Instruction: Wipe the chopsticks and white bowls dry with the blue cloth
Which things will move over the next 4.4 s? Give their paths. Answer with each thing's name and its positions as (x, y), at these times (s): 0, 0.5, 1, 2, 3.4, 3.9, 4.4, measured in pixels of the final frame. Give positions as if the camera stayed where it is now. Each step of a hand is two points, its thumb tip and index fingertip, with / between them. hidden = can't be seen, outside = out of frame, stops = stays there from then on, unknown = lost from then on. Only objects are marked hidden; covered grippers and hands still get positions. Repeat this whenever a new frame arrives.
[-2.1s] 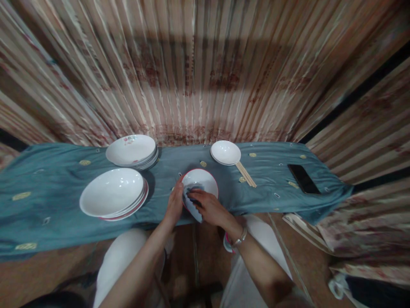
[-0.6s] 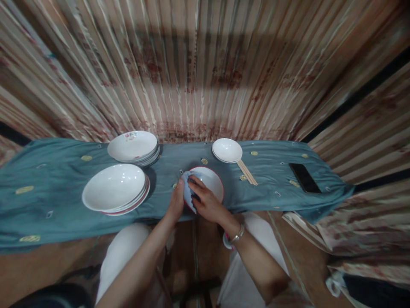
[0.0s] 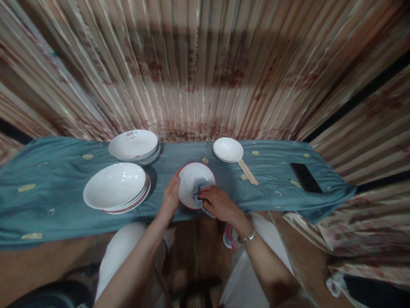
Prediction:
white bowl with red rim: (196, 185) (202, 189) (200, 187) (205, 191) (194, 181) (203, 184) (199, 180)
blue cloth: (201, 192) (204, 178) (189, 194) (197, 179) (203, 185) (193, 179) (193, 188)
left hand: (178, 176)/(182, 171) (185, 179)/(190, 173) (179, 178)/(186, 174) (186, 180)/(192, 174) (180, 178)/(180, 168) (188, 181)/(189, 172) (174, 175)/(177, 169)
right hand: (204, 201)/(197, 203) (206, 184)/(197, 174) (194, 203)/(184, 203) (198, 186)/(190, 175) (209, 181)/(208, 176) (195, 182)/(192, 170) (190, 194)/(185, 188)

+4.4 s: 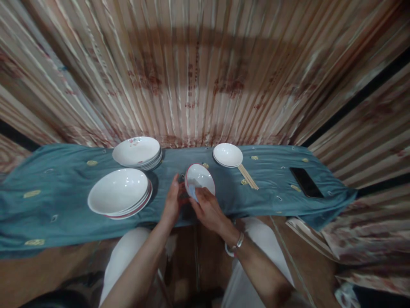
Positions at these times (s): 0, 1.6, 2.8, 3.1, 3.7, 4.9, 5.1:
white bowl with red rim: (200, 184) (192, 192) (184, 191) (183, 193) stops
blue cloth: (195, 192) (187, 182) (197, 184) (194, 187) (180, 182) (178, 183) (186, 189)
left hand: (176, 179)/(179, 174) (182, 187)/(186, 187) (172, 190)/(175, 192) stops
right hand: (192, 198)/(187, 192) (183, 198)/(181, 178) (204, 174)/(196, 166) (202, 178)/(208, 160) (174, 201)/(171, 181) (171, 202)/(168, 182) (184, 188)/(183, 171)

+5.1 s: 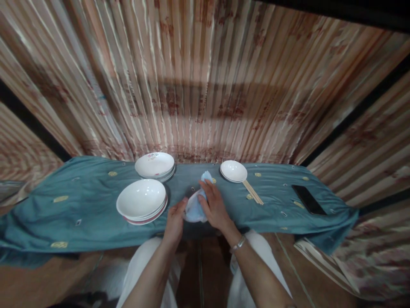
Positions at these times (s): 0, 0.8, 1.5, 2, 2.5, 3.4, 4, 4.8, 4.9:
white bowl with red rim: (197, 202) (196, 197) (206, 197) (209, 211) (205, 215) (204, 209) (203, 210) (193, 199) (192, 198)
blue cloth: (201, 198) (210, 205) (225, 191) (223, 193) (202, 210) (218, 199) (213, 208) (205, 204) (204, 204)
right hand: (199, 197)/(198, 183) (210, 193)/(198, 194) (220, 186)/(209, 190) (221, 187)/(217, 191) (201, 207)/(195, 194) (218, 189)/(210, 190) (207, 204)/(205, 185) (209, 202)/(213, 186) (205, 206)/(212, 188)

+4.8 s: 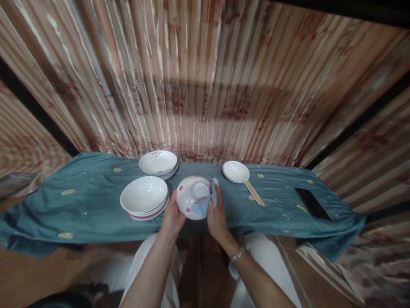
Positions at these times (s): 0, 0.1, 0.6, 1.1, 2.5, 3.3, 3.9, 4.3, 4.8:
white bowl with red rim: (194, 197) (194, 196) (195, 194) (192, 197) (200, 208) (195, 201) (194, 197) (195, 193) (198, 191)
blue cloth: (206, 202) (205, 202) (205, 200) (200, 199) (201, 206) (213, 196) (203, 209) (203, 207) (199, 202)
left hand: (178, 190)/(186, 184) (178, 189)/(186, 184) (181, 187)/(188, 185) (179, 189)/(187, 187) (195, 197)/(195, 207) (180, 191)/(185, 188) (179, 191)/(184, 185) (185, 189)/(189, 187) (192, 191)/(194, 191)
right hand: (211, 201)/(215, 185) (206, 204)/(214, 186) (202, 206)/(211, 186) (199, 213)/(196, 195) (202, 197)/(201, 184) (214, 192)/(208, 190) (206, 205)/(212, 189) (201, 214)/(211, 195) (199, 220)/(196, 200)

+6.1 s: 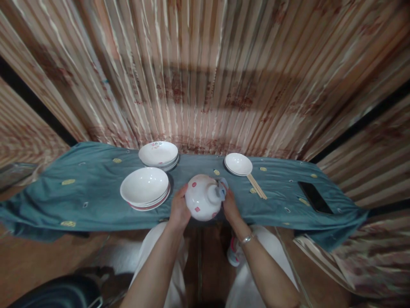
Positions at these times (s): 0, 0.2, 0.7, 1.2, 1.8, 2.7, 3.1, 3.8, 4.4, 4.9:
white bowl with red rim: (204, 198) (201, 194) (198, 188) (209, 183) (214, 196) (214, 195) (207, 190) (199, 185) (203, 187) (207, 187)
blue cloth: (216, 195) (218, 194) (209, 202) (206, 194) (209, 194) (227, 187) (220, 191) (208, 198) (211, 196) (216, 192)
left hand: (190, 184)/(192, 186) (186, 182)/(189, 181) (183, 180)/(189, 177) (199, 181)/(200, 182) (206, 188)/(207, 192) (205, 182)/(205, 185) (192, 178)/(198, 177) (186, 179)/(192, 175) (192, 178)/(195, 179) (200, 180)/(201, 180)

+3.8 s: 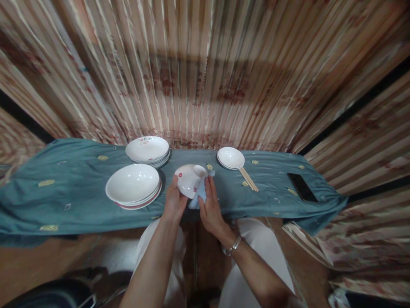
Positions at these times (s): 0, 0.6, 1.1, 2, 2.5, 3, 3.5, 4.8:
white bowl with red rim: (191, 181) (194, 183) (199, 182) (210, 182) (233, 162) (234, 155) (232, 156) (230, 157)
blue cloth: (201, 193) (204, 191) (208, 187) (228, 207) (239, 189) (239, 174) (238, 174) (168, 194)
left hand: (178, 175)/(183, 170) (184, 174)/(187, 175) (191, 175)/(193, 176) (223, 195)/(226, 194) (228, 188)/(233, 172) (228, 175)/(229, 161) (227, 176)/(228, 163) (121, 196)/(88, 190)
right hand: (200, 197)/(208, 178) (206, 196)/(204, 179) (212, 190)/(209, 177) (226, 185)/(220, 188) (245, 172)/(237, 174) (245, 161)/(244, 157) (242, 163)/(241, 158) (156, 182)/(161, 182)

